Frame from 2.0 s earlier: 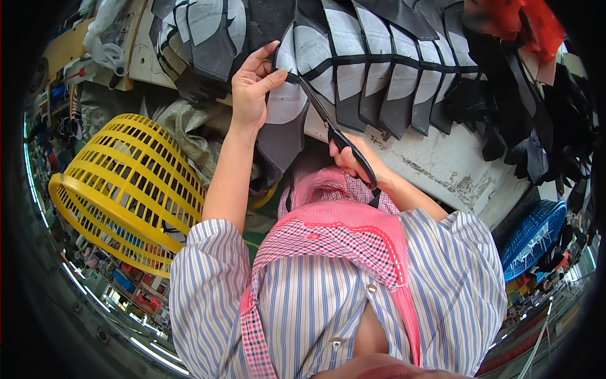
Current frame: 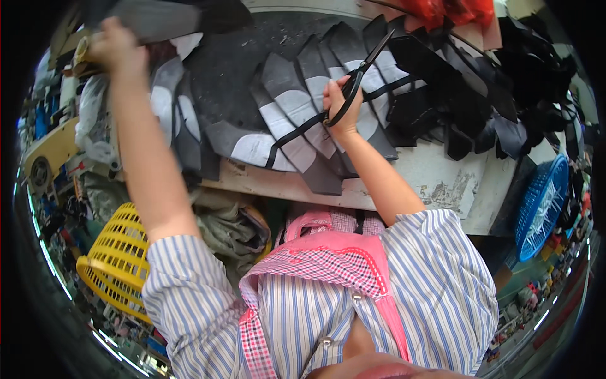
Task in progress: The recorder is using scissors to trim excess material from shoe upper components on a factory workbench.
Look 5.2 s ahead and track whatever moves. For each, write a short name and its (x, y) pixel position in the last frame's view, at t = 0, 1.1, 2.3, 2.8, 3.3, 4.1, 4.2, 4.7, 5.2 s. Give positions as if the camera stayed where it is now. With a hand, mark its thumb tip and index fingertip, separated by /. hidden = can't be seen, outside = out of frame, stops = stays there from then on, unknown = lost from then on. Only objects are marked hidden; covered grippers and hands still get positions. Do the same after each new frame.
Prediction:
black-handled scissors: (360, 74) (304, 179) (325, 178) (312, 179) (299, 168) (328, 169) (331, 167) (358, 173) (373, 175)
linked chain of black and grey shoe uppers: (350, 95) (329, 124) (345, 117) (336, 129) (375, 121) (375, 121) (375, 121) (393, 110) (419, 109)
black and grey shoe upper piece: (166, 19) (164, 130) (164, 130) (164, 130) (164, 130) (164, 130) (164, 130) (164, 130) hidden
black and grey shoe upper piece: (254, 150) (249, 135) (186, 133) (186, 133) (186, 133) (186, 133) (186, 133) (186, 133) hidden
black and grey shoe upper piece: (287, 137) (284, 134) (285, 132) (267, 154) (264, 167) (206, 141) (206, 141) (206, 141) hidden
black and grey shoe upper piece: (308, 123) (285, 144) (285, 144) (285, 144) (285, 144) (291, 134) (279, 149) (223, 113) (223, 113)
black and grey shoe upper piece: (325, 102) (316, 135) (316, 135) (316, 135) (316, 135) (316, 135) (316, 135) (319, 137) (206, 113)
left hand: (125, 19)/(130, 25) (271, 152)/(256, 141) (291, 140)/(275, 130) (274, 154)/(264, 136) (267, 154)/(252, 131) (306, 152)/(288, 119) (283, 140)/(264, 109) (330, 142)/(305, 111) (256, 122)/(221, 101)
right hand: (331, 83)/(341, 84) (305, 202)/(301, 196) (326, 195)/(324, 196) (311, 203)/(315, 195) (299, 196)/(319, 180) (324, 191)/(334, 188) (324, 191)/(336, 185) (359, 193)/(354, 189) (362, 195)/(370, 187)

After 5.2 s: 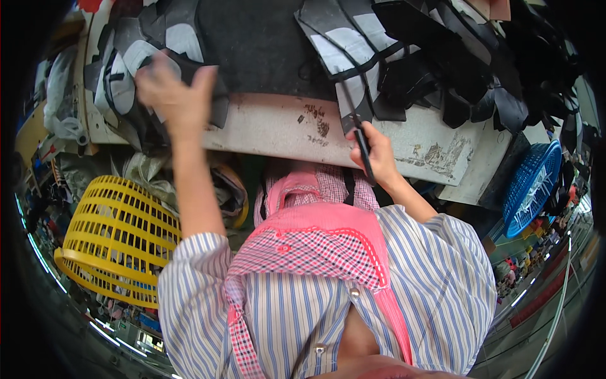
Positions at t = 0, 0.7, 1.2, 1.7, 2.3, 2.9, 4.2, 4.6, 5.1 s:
black-handled scissors: (358, 128) (268, 111) (349, 89) (516, 83) (546, 91) (503, 161) (232, 104) (243, 109) (238, 93)
linked chain of black and grey shoe uppers: (412, 57) (412, 57) (396, 58) (405, 20) (369, 43) (350, 52) (316, 44) (333, 47) (360, 55)
black and grey shoe upper piece: (343, 74) (219, 99) (174, 45) hidden hidden hidden hidden hidden hidden
black and grey shoe upper piece: hidden hidden hidden hidden hidden hidden (163, 81) (87, 93) (115, 94)
black and grey shoe upper piece: hidden hidden hidden hidden hidden hidden (223, 48) (223, 48) (197, 41)
left hand: (218, 74)/(174, 55) (207, 85)/(180, 53) (328, 50)/(307, 31) (101, 47)/(105, 32) (149, 89)/(149, 81) (177, 55)/(177, 48) (204, 72)/(187, 70) (132, 72)/(106, 74) (214, 58)/(197, 33)
right hand: (347, 151)/(355, 142) (272, 137)/(290, 128) (398, 29)/(426, 9) (498, 96)/(541, 82) (536, 103)/(549, 110) (488, 159)/(494, 165) (220, 129)/(237, 132) (246, 131)/(251, 137) (227, 115)/(251, 116)

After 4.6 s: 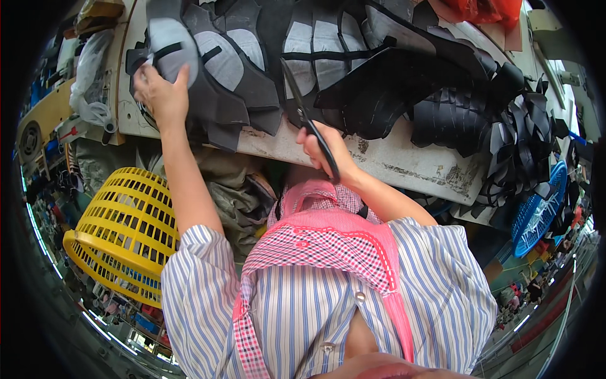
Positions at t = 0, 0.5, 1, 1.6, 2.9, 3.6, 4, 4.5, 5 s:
black-handled scissors: (305, 116) (298, 101) (296, 117) (348, 91) (343, 128) (369, 112) (403, 53) (443, 106) (455, 130)
linked chain of black and grey shoe uppers: (388, 76) (410, 86) (386, 87) (395, 64) (393, 84) (403, 85) (407, 97) (425, 99) (417, 99)
black and grey shoe upper piece: (173, 55) (204, 66) (204, 66) hidden hidden hidden hidden hidden hidden
black and grey shoe upper piece: (298, 57) (275, 46) (230, 33) (230, 33) hidden hidden hidden hidden hidden
black and grey shoe upper piece: hidden hidden hidden (331, 47) (303, 66) (191, 50) (201, 54) stops
left hand: (204, 57)/(175, 51) (284, 65)/(272, 38) (288, 74)/(273, 40) (297, 44)/(256, 13) (320, 86)/(307, 76) (237, 48)/(190, 36) (365, 89)/(360, 72) (389, 89)/(395, 63) (400, 131)/(421, 113)
right hand: (306, 135)/(308, 142) (290, 118)/(303, 124) (285, 125)/(302, 128) (329, 117)/(345, 114) (348, 139)/(339, 153) (357, 133)/(372, 127) (387, 83)/(410, 80) (422, 113)/(426, 116) (437, 131)/(442, 136)

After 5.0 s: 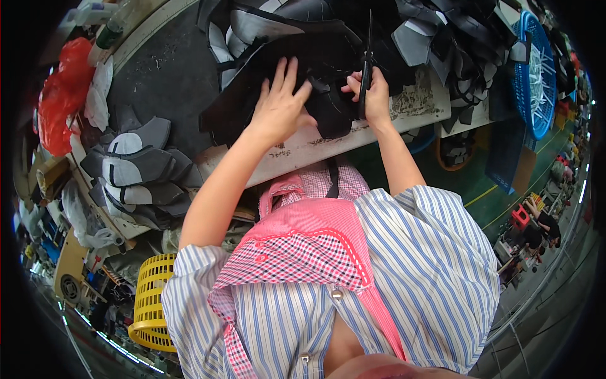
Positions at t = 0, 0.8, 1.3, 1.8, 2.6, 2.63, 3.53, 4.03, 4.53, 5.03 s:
black-handled scissors: (367, 62) (317, 28) outside (350, 15) (358, 135) (360, 138) (336, 141) (257, 91) outside (133, 10)
linked chain of black and grey shoe uppers: (294, 71) (294, 69) (302, 72) (281, 89) (285, 115) (289, 114) (260, 133) (243, 131) (241, 124) (220, 176)
black and grey shoe upper piece: hidden hidden (258, 14) (258, 14) (258, 14) (258, 14) (258, 14) (258, 14) (270, 3) (106, 239)
left hand: (305, 108)/(311, 77) (246, 30)/(245, 37) (241, 78)/(234, 79) (227, 56)/(216, 38) (234, 67)/(223, 60) (253, 69)/(242, 55) (214, 126)/(203, 127) (241, 163)/(238, 147) (244, 105)/(232, 90) (93, 153)/(76, 158)
right hand: (349, 77)/(359, 78) (280, 64)/(300, 51) (335, 4)/(347, 6) (320, 73)/(333, 37) (342, 178)/(347, 149) (344, 183)/(349, 155) (342, 164)/(343, 146) (260, 122)/(271, 113) outside (136, 44)/(141, 24)

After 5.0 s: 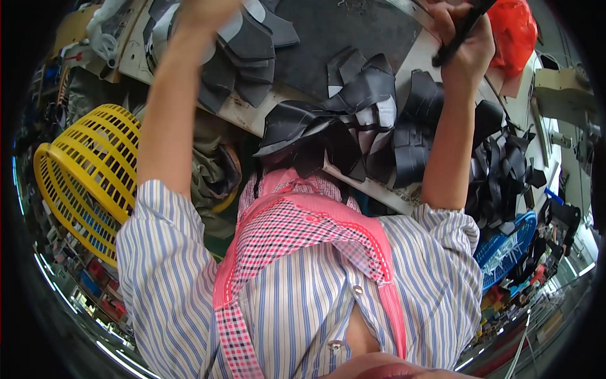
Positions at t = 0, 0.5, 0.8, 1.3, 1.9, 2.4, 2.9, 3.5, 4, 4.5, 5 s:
black-handled scissors: (471, 19) (370, 156) (367, 152) (370, 122) (353, 104) (391, 69) (361, 107) (321, 115) (304, 133) (297, 117) (343, 128)
linked chain of black and grey shoe uppers: (336, 118) (347, 117) (359, 117) (353, 107) (348, 73) (362, 68) (370, 89) (376, 89) stops
black and grey shoe upper piece: (175, 21) (206, 18) (206, 18) (206, 18) hidden hidden hidden hidden hidden hidden hidden
black and grey shoe upper piece: (289, 133) (297, 138) (301, 125) (304, 115) outside (213, 11) (191, 30) (191, 30) (191, 30) (191, 30) hidden
black and grey shoe upper piece: hidden hidden hidden hidden hidden hidden (311, 92) (292, 58) (275, 64) (279, 56) (193, 22)
left hand: outside (343, 123)/(338, 105) (333, 101)/(324, 101) (329, 101)/(319, 99) (148, 2)/outside (241, 25)/(237, 15) (323, 77)/(319, 74) (296, 80)/(289, 79) (278, 80)/(277, 78) (281, 81)/(272, 77) (305, 85)/(293, 53)
right hand: (443, 19)/(454, 19) (357, 172)/(363, 168) (358, 173)/(376, 165) (368, 148)/(395, 133) (344, 119)/(364, 121) (373, 81)/(393, 86) (342, 123)/(342, 126) (302, 134)/(322, 129) (312, 152)/(298, 157) (291, 124)/(289, 143) (351, 157)/(327, 156)

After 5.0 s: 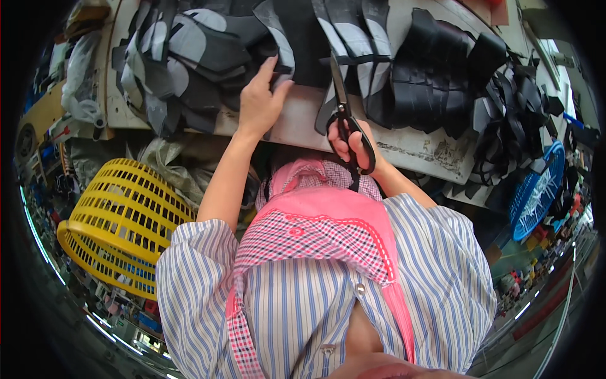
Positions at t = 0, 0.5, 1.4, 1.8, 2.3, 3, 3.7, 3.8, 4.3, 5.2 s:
black-handled scissors: (343, 108) (345, 114) (341, 101) (340, 101) (382, 90) (386, 103) (352, 110) (361, 111) (380, 121) (421, 136)
linked chain of black and grey shoe uppers: (358, 59) (375, 57) (383, 58) (386, 63) (386, 63) (386, 63) (386, 63) (386, 63) (390, 59) hidden
black and grey shoe upper piece: (280, 52) (179, 41) stops
black and grey shoe upper piece: (334, 59) (342, 57) (340, 56) (342, 63) (342, 63) (342, 63) (301, 65) (259, 55) (246, 49) hidden
black and grey shoe upper piece: (362, 57) (362, 57) (362, 57) (362, 57) (362, 57) (362, 57) (362, 57) (362, 57) (360, 55) (225, 46)
left hand: (289, 78)/(266, 52) (318, 60)/(303, 52) (322, 60)/(312, 66) (324, 64)/(315, 69) (346, 117)/(348, 124) (316, 77)/(301, 82) (302, 61)/(297, 46) (263, 52)/(248, 39) (368, 72)/(358, 69) (405, 86)/(387, 41)
right hand: (359, 137)/(336, 141) (366, 127)/(337, 143) (359, 114)/(330, 132) (356, 113)/(331, 136) (339, 131)/(349, 107) (355, 140)/(362, 122) (350, 120)/(348, 134) (359, 124)/(354, 136) (387, 135)/(370, 142) (426, 160)/(400, 153)

